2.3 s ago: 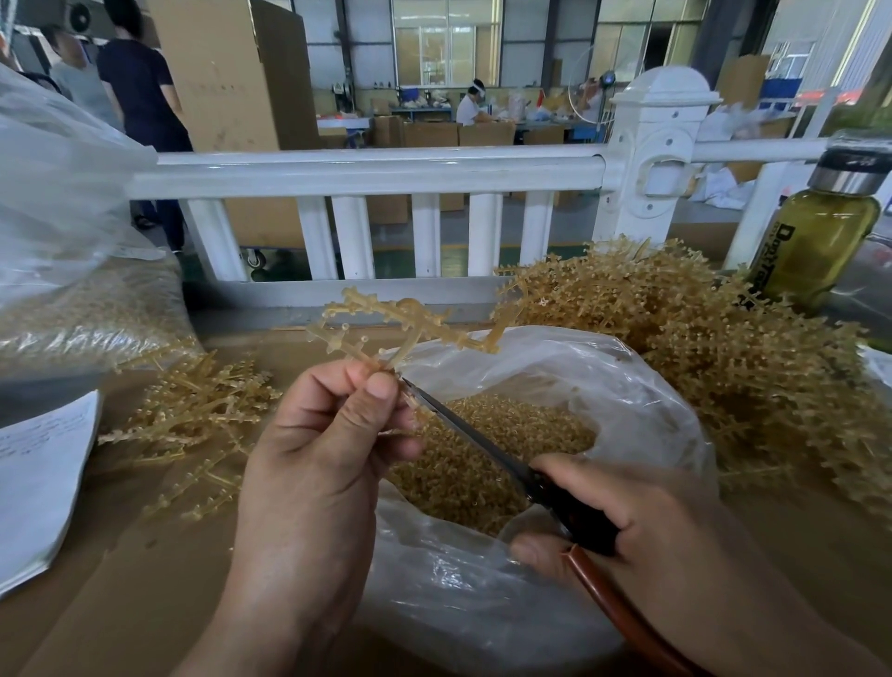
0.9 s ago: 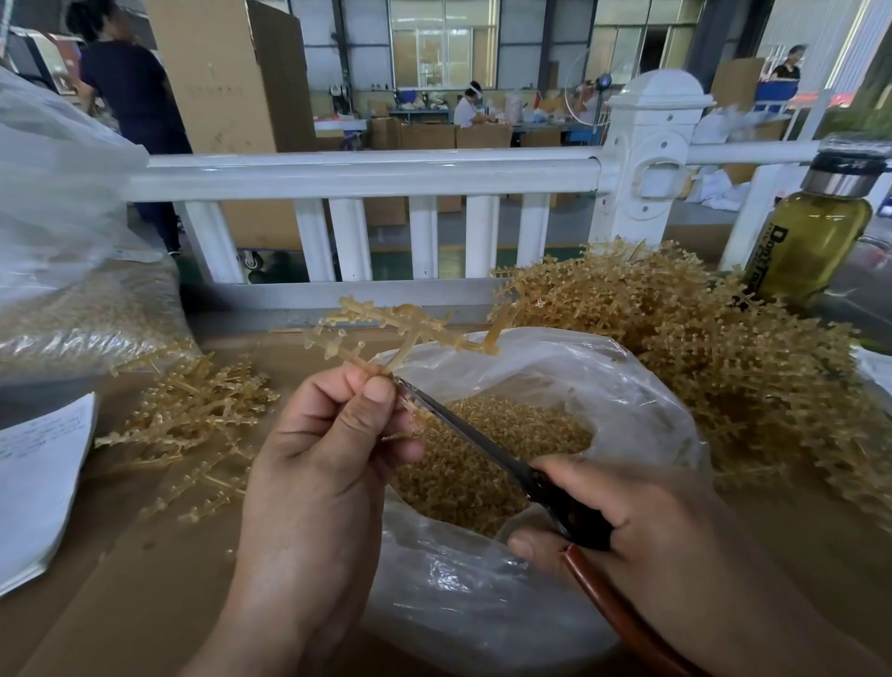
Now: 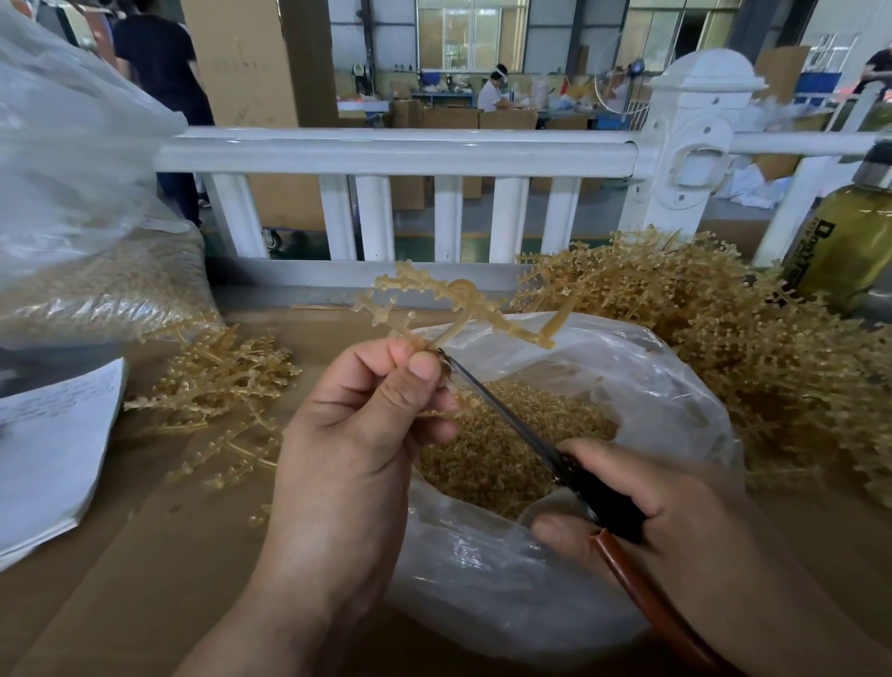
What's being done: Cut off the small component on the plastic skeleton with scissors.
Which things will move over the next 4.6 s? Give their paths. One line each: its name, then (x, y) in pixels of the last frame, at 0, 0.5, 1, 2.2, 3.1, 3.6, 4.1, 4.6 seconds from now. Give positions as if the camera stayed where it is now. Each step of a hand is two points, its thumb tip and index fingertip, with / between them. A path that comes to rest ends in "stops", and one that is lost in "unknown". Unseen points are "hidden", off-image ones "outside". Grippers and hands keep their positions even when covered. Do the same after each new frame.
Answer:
amber plastic branch skeleton: (460, 303) (450, 303) (465, 308) (461, 304) hidden hidden hidden (441, 331)
left hand: (435, 368)/(434, 372) (435, 362)/(428, 376) (465, 374)/(436, 379) (426, 372)/(434, 378) unknown
right hand: (544, 540)/(539, 475) (545, 548)/(540, 474) (548, 534)/(551, 480) (540, 541)/(540, 454) unknown

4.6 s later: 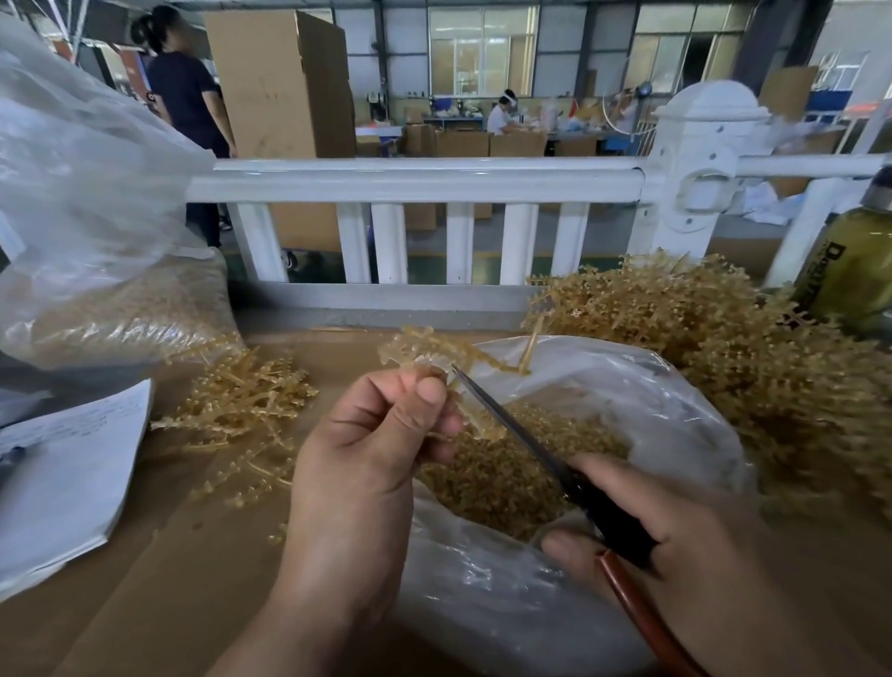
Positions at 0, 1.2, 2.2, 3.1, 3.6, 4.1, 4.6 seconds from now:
amber plastic branch skeleton: (460, 357) (471, 362) (478, 373) (483, 374) (478, 373) (480, 374) (491, 374)
left hand: (445, 380)/(442, 400) (467, 398)/(459, 411) (455, 400)/(459, 424) (462, 402)/(466, 423) (452, 400)/(466, 416) (455, 396)/(466, 420) (465, 402)/(470, 433)
right hand: (550, 558)/(553, 451) (570, 570)/(557, 462) (563, 556)/(574, 462) (569, 554)/(579, 440) (564, 544)/(568, 482) (569, 543)/(581, 498) (566, 552)/(569, 482)

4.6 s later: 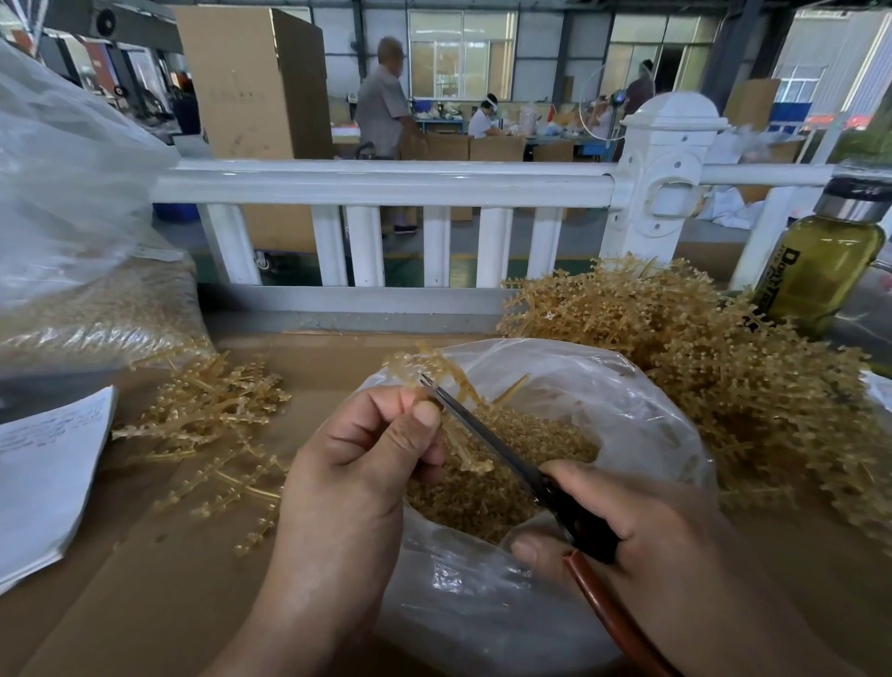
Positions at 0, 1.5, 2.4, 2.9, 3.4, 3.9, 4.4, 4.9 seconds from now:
amber plastic branch skeleton: (454, 380) (451, 387) (450, 397) (458, 397) stops
left hand: (428, 409)/(433, 439) (411, 401)/(421, 430) (383, 396)/(407, 416) (411, 402)/(428, 422) (409, 403)/(427, 423) (414, 402)/(432, 422) (407, 405)/(425, 422) (408, 403)/(423, 423)
right hand: (524, 557)/(533, 486) (520, 554)/(541, 518) (514, 561)/(524, 496) (512, 558)/(520, 478) (519, 564)/(521, 465) (520, 555)/(525, 490) (522, 549)/(533, 505) (514, 547)/(542, 511)

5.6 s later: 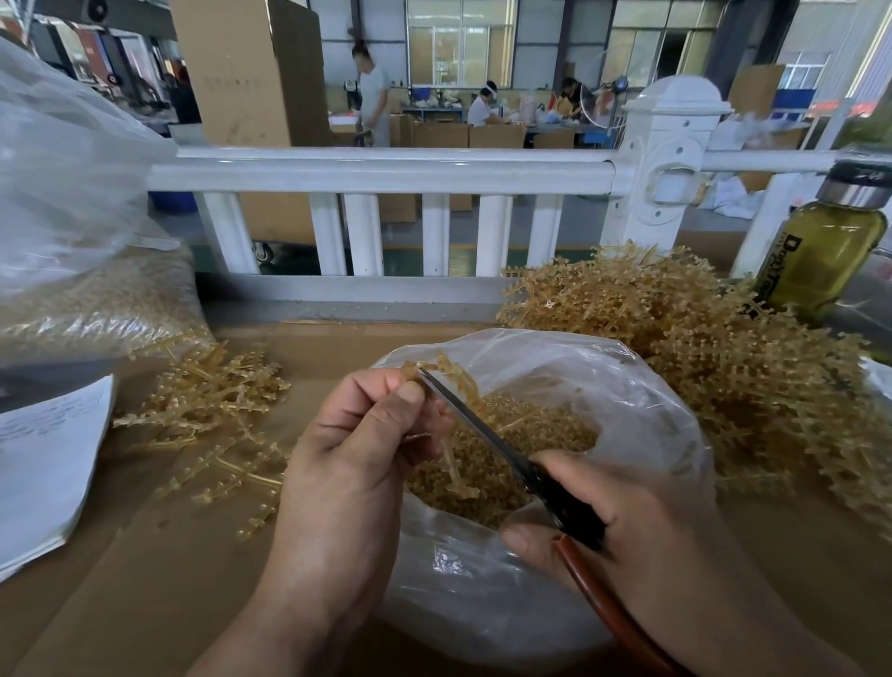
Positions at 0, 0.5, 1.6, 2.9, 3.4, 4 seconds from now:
left hand: (412, 391)/(424, 408) (425, 401)/(433, 414) (429, 402)/(441, 416) (429, 401)/(441, 417) (424, 391)/(429, 370) (430, 393)/(453, 376)

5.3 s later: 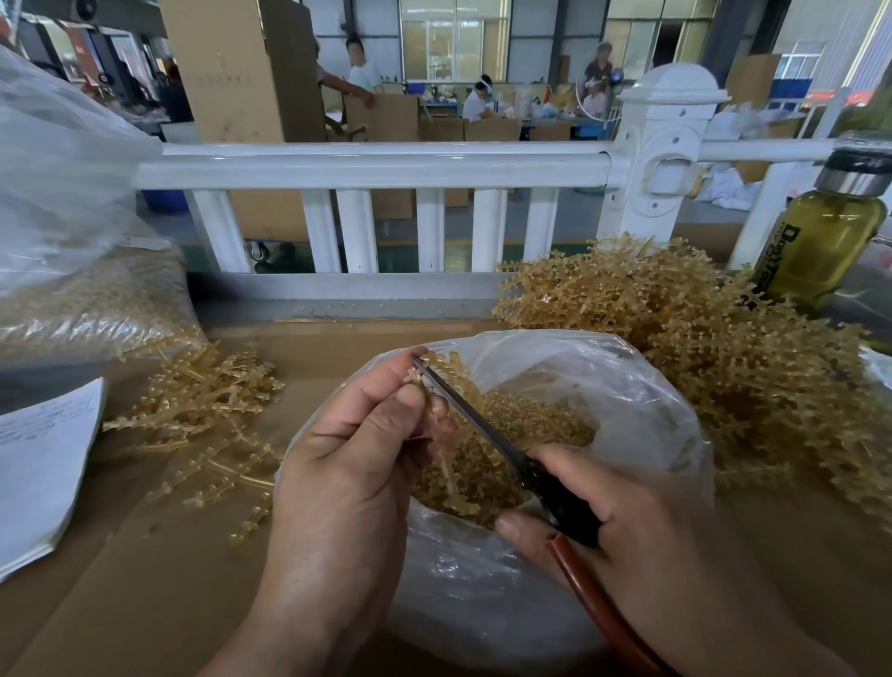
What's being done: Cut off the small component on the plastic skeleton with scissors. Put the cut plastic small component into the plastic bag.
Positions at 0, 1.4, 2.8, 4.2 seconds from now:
scissors with red-brown handles: (537, 477) (544, 482) (627, 412) (693, 387)
amber plastic branch skeleton: (453, 388) (453, 407) (486, 409) (506, 398)
left hand: (419, 398)/(443, 359) (403, 392)/(424, 365) (429, 399)/(451, 402) (441, 382)/(448, 395)
right hand: (500, 529)/(512, 460) (498, 526)/(504, 479) (572, 436)/(579, 383) (650, 398)/(651, 344)

